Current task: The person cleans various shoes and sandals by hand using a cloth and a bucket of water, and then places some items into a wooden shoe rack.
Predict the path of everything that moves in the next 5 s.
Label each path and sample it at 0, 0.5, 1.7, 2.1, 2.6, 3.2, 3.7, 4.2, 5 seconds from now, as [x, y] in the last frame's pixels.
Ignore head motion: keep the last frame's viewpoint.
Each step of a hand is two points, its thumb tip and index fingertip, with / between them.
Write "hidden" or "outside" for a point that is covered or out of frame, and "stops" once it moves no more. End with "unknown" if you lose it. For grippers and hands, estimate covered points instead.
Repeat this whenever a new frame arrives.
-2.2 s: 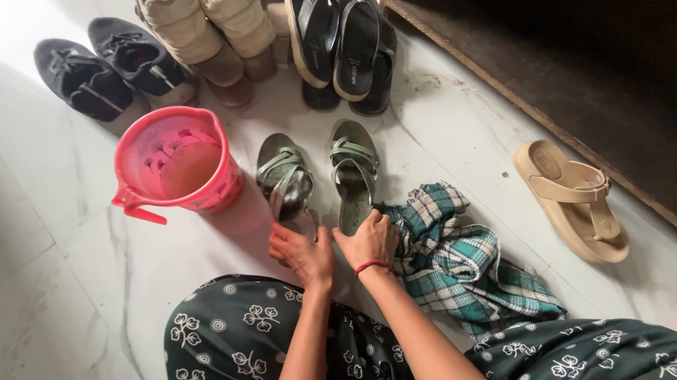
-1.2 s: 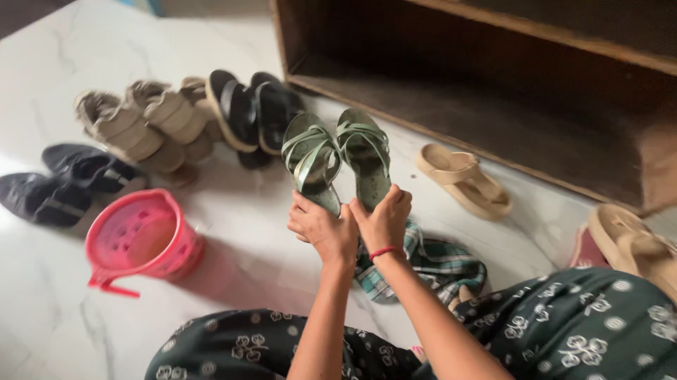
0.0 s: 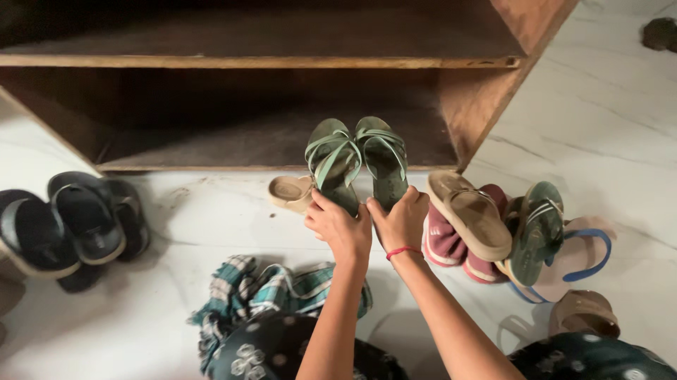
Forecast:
green strappy sandal: [334, 166] [363, 132] [371, 120] [371, 119] [371, 116] [377, 110] stops
green strappy sandal: [384, 163] [403, 129] [408, 122] [404, 121] [404, 117] [410, 113] stops
left hand: [364, 205]/[314, 190] [382, 167]/[341, 153] [378, 153]/[355, 135] [377, 150]/[356, 133] [384, 155]/[363, 144] [376, 142]/[371, 136] [337, 163]/[337, 157] [317, 185]/[319, 177] [217, 225]/[223, 214]
right hand: [369, 201]/[409, 189] [389, 164]/[423, 153] [409, 156]/[426, 145] [394, 163]/[418, 145] [387, 160]/[415, 139] [384, 154]/[388, 141] [348, 173]/[346, 162] [332, 198]/[330, 183] [239, 232]/[235, 216]

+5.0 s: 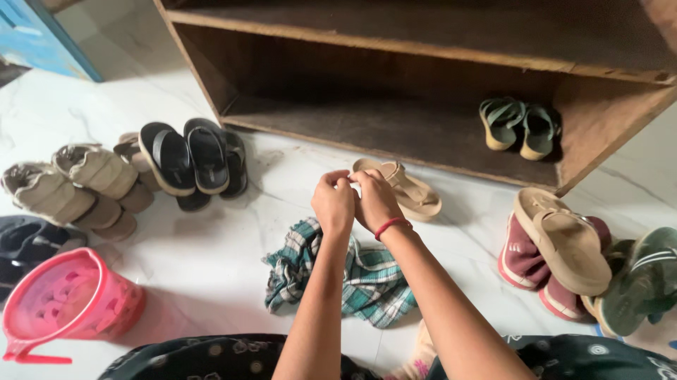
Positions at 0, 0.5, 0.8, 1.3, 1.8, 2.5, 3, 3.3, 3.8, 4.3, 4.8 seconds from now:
teal plaid cloth: [351, 274] [351, 274] [351, 274] [351, 274] [351, 274] [351, 274] [351, 274] [351, 274] [351, 274] [351, 274] [341, 257]
left hand: [339, 180]/[343, 173] [302, 187]/[307, 181] [306, 189]/[311, 183] [398, 181]/[404, 176] [468, 187]/[474, 184] [478, 181]/[482, 179] [385, 159]/[390, 156] [320, 158]/[325, 152] [253, 185]/[260, 180] [235, 218]/[242, 216] [236, 233]/[240, 233]
right hand: [352, 192]/[351, 178] [319, 196]/[318, 187] [321, 197]/[320, 188] [409, 193]/[411, 185] [476, 197]/[478, 192] [488, 195]/[488, 188] [397, 171]/[399, 164] [335, 166]/[339, 160] [280, 188]/[279, 183] [272, 226]/[283, 215] [264, 246]/[283, 233]

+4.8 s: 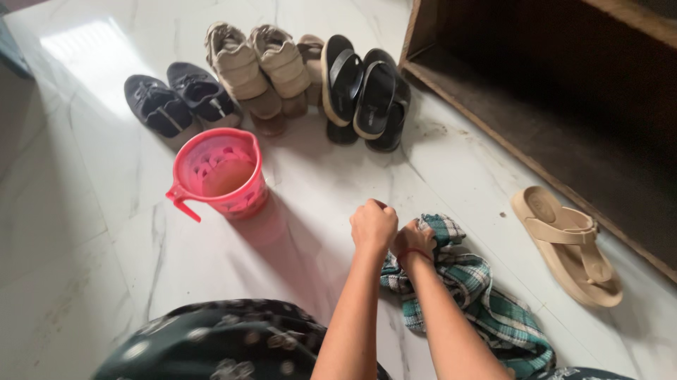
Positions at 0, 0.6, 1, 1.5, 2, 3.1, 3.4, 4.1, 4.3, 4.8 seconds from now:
teal plaid cloth: [461, 285] [463, 285] [464, 282] [447, 285] [449, 280] [454, 276] [452, 275] [455, 279] [453, 281] [449, 280]
left hand: [384, 210]/[384, 210] [390, 221]/[379, 221] [397, 214]/[384, 221] [403, 218]/[396, 219] [375, 208]/[372, 210] [391, 195]/[379, 198] [388, 189]/[379, 193] [400, 201]/[387, 200] [406, 213]/[402, 214] [398, 239]/[397, 229]
right hand: [392, 231]/[414, 227] [424, 219]/[428, 231] [407, 218]/[413, 219] [413, 223]/[421, 212] [389, 222]/[397, 220] [410, 210]/[410, 203] [402, 211]/[414, 200] [426, 211]/[425, 216] [414, 217]/[431, 221] [410, 241]/[416, 234]

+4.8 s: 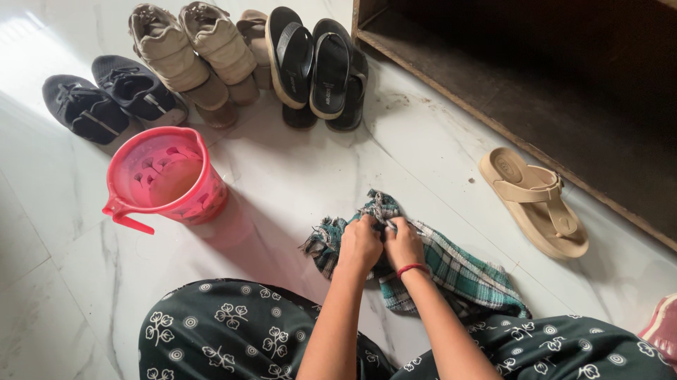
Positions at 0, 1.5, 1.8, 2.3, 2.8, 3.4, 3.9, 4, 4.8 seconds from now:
teal plaid cloth: [432, 264] [427, 264] [425, 264] [426, 263] [424, 259] [412, 247] [411, 243] stops
left hand: [375, 231]/[372, 221] [362, 243]/[362, 231] [362, 241]/[362, 227] [363, 241]/[362, 231] [354, 223]/[355, 214] [334, 165]/[332, 159] [334, 167]/[328, 156] [331, 157]/[324, 145] [346, 132]/[318, 104]
right hand: [389, 229]/[393, 222] [369, 242]/[378, 223] [369, 244]/[379, 225] [367, 241]/[377, 223] [368, 221]/[374, 213] [350, 190]/[360, 162] [356, 201]/[360, 161] [356, 203]/[358, 166] [356, 210]/[355, 180]

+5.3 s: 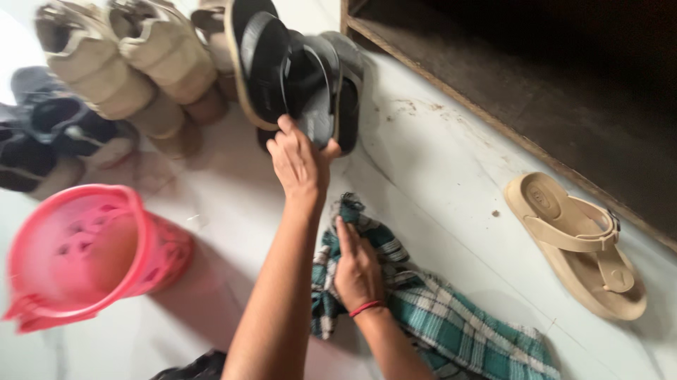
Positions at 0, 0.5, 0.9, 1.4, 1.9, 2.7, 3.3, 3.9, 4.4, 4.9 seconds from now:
teal plaid cloth: [417, 302] [466, 366] outside [416, 331] [408, 318] [408, 301] [420, 323] [424, 327] [418, 315] [428, 322]
black flip-flop with tan sole: [311, 93] [312, 247] [295, 274] [277, 240] [276, 232] [285, 220] [277, 244] [279, 246] [280, 234] [278, 249]
left hand: [334, 147]/[288, 126] [348, 273]/[301, 261] [321, 308]/[287, 280] [312, 290]/[287, 234] [300, 290]/[287, 244] [295, 300]/[271, 246] [294, 286]/[270, 242] [294, 283]/[271, 244] [288, 296]/[269, 245] [293, 291]/[265, 244]
right hand: [351, 249]/[343, 217] [464, 278]/[450, 240] [386, 329]/[358, 292] [301, 266]/[301, 221] [292, 251]/[292, 233] [293, 228]/[297, 218] [297, 284]/[292, 251] [308, 305]/[301, 274] [317, 282]/[300, 249] [325, 298]/[310, 294]

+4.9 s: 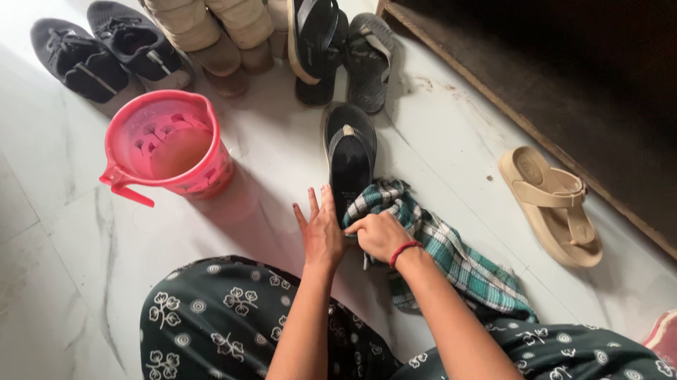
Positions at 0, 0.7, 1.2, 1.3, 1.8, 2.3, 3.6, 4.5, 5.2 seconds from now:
teal plaid cloth: [444, 253] [429, 251] [425, 251] [430, 253] [432, 253] [428, 241] [429, 241] [431, 249] [426, 240]
left hand: [337, 225]/[322, 183] [341, 224]/[331, 192] [349, 220]/[336, 194] [352, 226]/[336, 197] [347, 222]/[332, 191] [360, 246]/[327, 192] [359, 243]/[324, 191] [345, 222]/[331, 194] [346, 229]/[328, 195]
right hand: [364, 230]/[350, 230] [326, 190]/[344, 177] [306, 183]/[354, 171] [307, 192]/[338, 183] [325, 203]/[328, 188] [325, 156]/[333, 192] [328, 150]/[333, 188] [315, 182]/[345, 182] [307, 174]/[350, 157]

